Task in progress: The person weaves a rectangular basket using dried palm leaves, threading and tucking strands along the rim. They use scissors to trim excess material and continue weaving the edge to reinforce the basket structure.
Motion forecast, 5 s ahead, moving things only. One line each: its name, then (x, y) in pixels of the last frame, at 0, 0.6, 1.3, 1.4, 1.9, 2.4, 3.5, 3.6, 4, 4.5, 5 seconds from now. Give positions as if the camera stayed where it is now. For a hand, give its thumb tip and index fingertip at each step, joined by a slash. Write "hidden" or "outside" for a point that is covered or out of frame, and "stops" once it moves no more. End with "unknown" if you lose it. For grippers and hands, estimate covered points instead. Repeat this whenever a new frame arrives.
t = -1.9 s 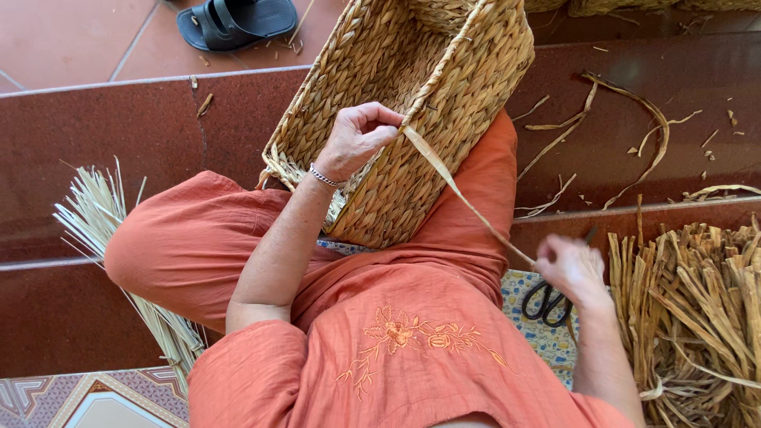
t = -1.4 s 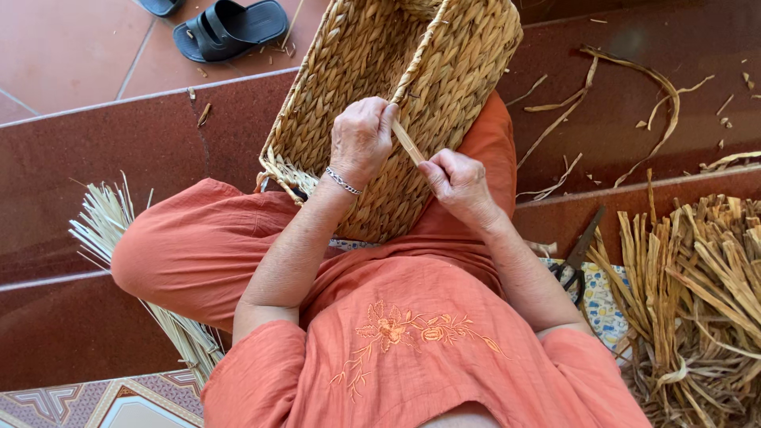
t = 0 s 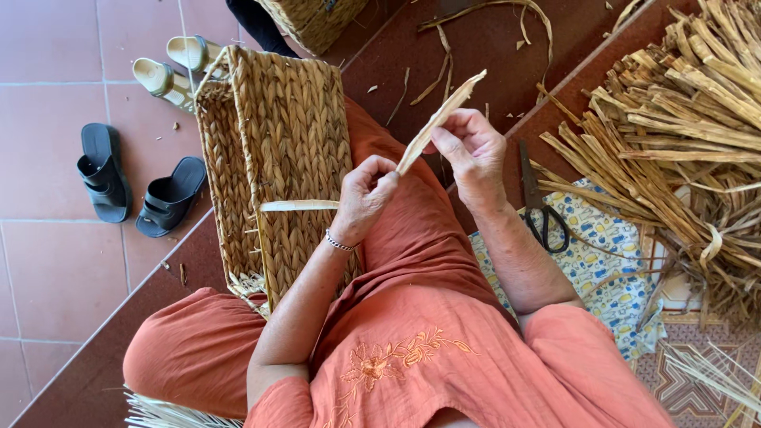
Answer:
dried palm leaf strand: (410, 157) (372, 179) (311, 196) (313, 194) (299, 214) (327, 182) (350, 183) (350, 182) (352, 184) (363, 192) (349, 189)
black metal scissors: (535, 204) (535, 204) (535, 204) (535, 204) (546, 214) (552, 195) (341, 189) (340, 190) (340, 192) (328, 192) (380, 157)
left hand: (397, 172)/(401, 172) (391, 122)/(387, 113) (285, 163)/(288, 148) (279, 159)/(285, 150) (254, 189)/(256, 185) (297, 167)/(301, 168) (305, 150)/(317, 148) (306, 149)/(318, 147) (303, 146)/(316, 145) (324, 154)/(333, 158) (306, 153)/(318, 156)
right hand: (439, 130)/(439, 122) (396, 136)/(397, 120) (299, 166)/(298, 155) (313, 159)/(313, 149) (543, 219)/(555, 205) (549, 222)/(564, 197) (378, 225)/(373, 156) (377, 223)/(370, 158) (380, 220)/(374, 163) (373, 219)/(374, 156) (418, 177)/(418, 129)

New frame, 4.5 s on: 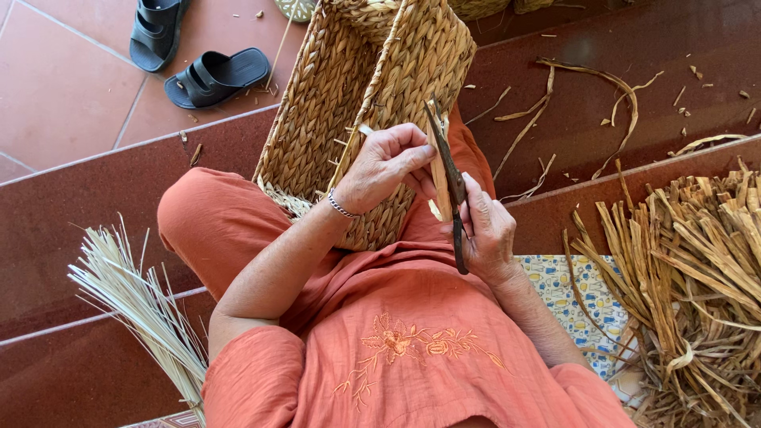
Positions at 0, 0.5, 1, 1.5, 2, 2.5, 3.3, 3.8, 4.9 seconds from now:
rectangular woven basket: (366, 111) (366, 111) (366, 111) (366, 111) (345, 108) (335, 89) (322, 91) (321, 87) (340, 96)
dried palm leaf strand: (441, 196) (434, 188) (372, 132) (220, 87) (256, 75) (307, 60) (318, 36) (318, 74) (390, 149)
black metal scissors: (454, 188) (492, 183) (556, 263) (500, 211) stops
left hand: (428, 149)/(431, 155) (417, 140)/(422, 147) (352, 109)/(356, 91) (14, 33)/(30, 37) (129, 62)/(138, 69) (336, 118)/(336, 109) (345, 118)/(349, 108) (355, 120)/(354, 117) (368, 124)/(365, 121)
right hand: (438, 222)/(468, 172) (483, 207)/(499, 168) (541, 270)/(574, 258) (515, 205)/(517, 197) (372, 132)/(376, 128) (365, 128)/(378, 128) (366, 132)/(367, 119) (405, 161)/(412, 161) (400, 163)/(415, 165)

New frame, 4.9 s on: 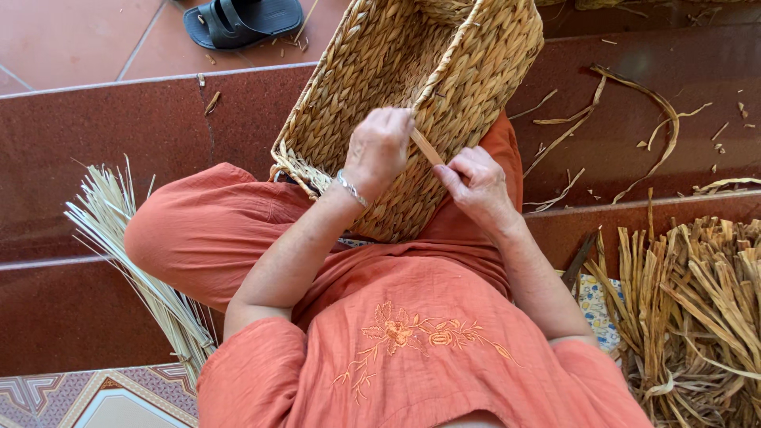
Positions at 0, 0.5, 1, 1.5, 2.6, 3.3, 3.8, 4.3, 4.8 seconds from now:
dried palm leaf strand: (428, 151) (427, 162) (421, 136) (302, 70) (353, 69) (371, 60) (383, 71) (458, 173) (463, 187)
left hand: (410, 121)/(407, 117) (401, 144)/(399, 116) (380, 106)/(384, 110) (254, 36)/(247, 32) (383, 110)/(386, 103) (400, 118)/(399, 105) (400, 120)/(401, 108) (400, 121)/(406, 111) (414, 124)/(409, 121)
right hand: (437, 169)/(451, 173) (434, 189)/(437, 202) (423, 115)/(411, 89) (413, 131)/(417, 89) (418, 128)/(421, 88) (417, 125)/(428, 118) (430, 140)/(434, 146) (524, 235)/(528, 236) (479, 191)/(480, 169)

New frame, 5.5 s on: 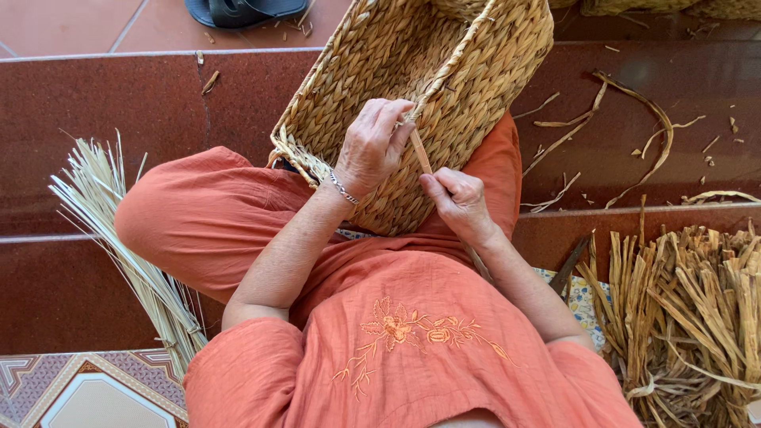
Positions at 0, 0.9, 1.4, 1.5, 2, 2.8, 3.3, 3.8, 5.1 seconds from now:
dried palm leaf strand: (424, 163) (316, 77) (321, 87) (320, 77) (347, 84) (365, 65) (380, 64) (428, 164) (423, 179)
left hand: (410, 124)/(408, 101) (299, 57)/(279, 46) (274, 64)/(272, 46) (264, 61)/(254, 58) (370, 101)/(380, 104) (394, 119)/(394, 107) (397, 116)/(401, 110) (399, 125)/(395, 121) (402, 153)/(401, 135)
right hand: (423, 178)/(432, 188) (407, 133)/(419, 85) (411, 139)/(411, 124) (412, 143)/(408, 130) (421, 145)/(408, 132) (402, 139)/(415, 129) (409, 138)/(416, 138) (473, 228)/(476, 224) (422, 191)/(434, 203)

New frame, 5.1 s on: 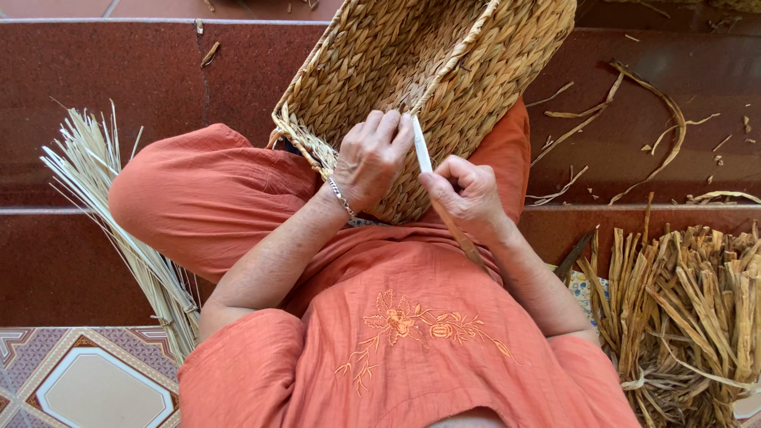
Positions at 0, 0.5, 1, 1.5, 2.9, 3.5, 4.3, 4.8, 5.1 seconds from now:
dried palm leaf strand: (426, 164) (395, 121) (331, 78) (324, 54) (380, 79) (450, 187) (429, 175) (357, 108) (328, 88)
left hand: (405, 136)/(404, 116) (377, 88)/(387, 112) (313, 47)/outside (287, 40)/(311, 60) (403, 108)/(400, 110) (402, 129)/(408, 115) (407, 134)/(403, 124) (379, 108)/(389, 121) (317, 73)/(300, 56)
right hand: (423, 177)/(435, 189) (411, 113)/(412, 95) (418, 124)/(416, 85) (421, 124)/(422, 81) (418, 133)/(424, 133) (500, 251)/(505, 243) (424, 172)/(431, 179) (422, 125)/(419, 95) (413, 142)/(421, 91)

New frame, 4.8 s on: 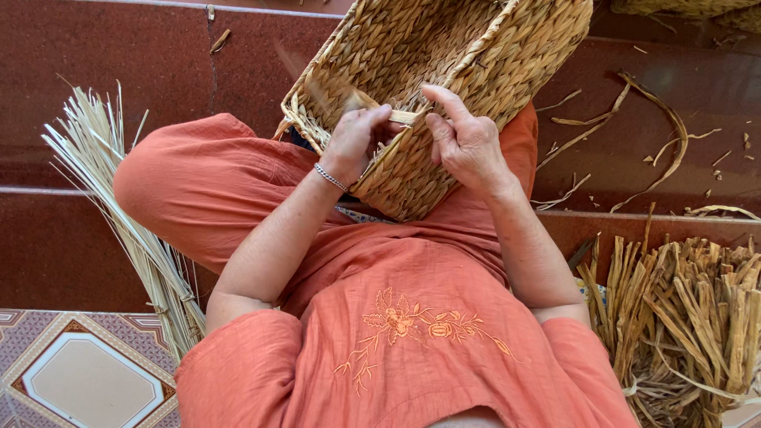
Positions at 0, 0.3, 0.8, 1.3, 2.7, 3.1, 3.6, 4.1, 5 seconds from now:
dried palm leaf strand: (363, 101) (335, 79) (333, 76) (352, 71) (424, 146) (446, 196) (423, 165) (427, 170) (356, 89)
left hand: (385, 102)/(395, 116) (325, 63)/(308, 45) (300, 53)/(294, 51) (389, 107)/(389, 104) (415, 129)/(410, 121) (408, 136)/(408, 121) (412, 138)/(400, 146) (412, 135)/(402, 140) (355, 56)/(347, 50)
right hand: (428, 120)/(427, 90) (418, 137)/(429, 87) (415, 133)/(426, 91) (415, 135)/(429, 92) (453, 182)/(456, 184) (488, 259)/(494, 257) (421, 171)/(426, 180) (428, 184)/(432, 194) (414, 142)/(426, 101)

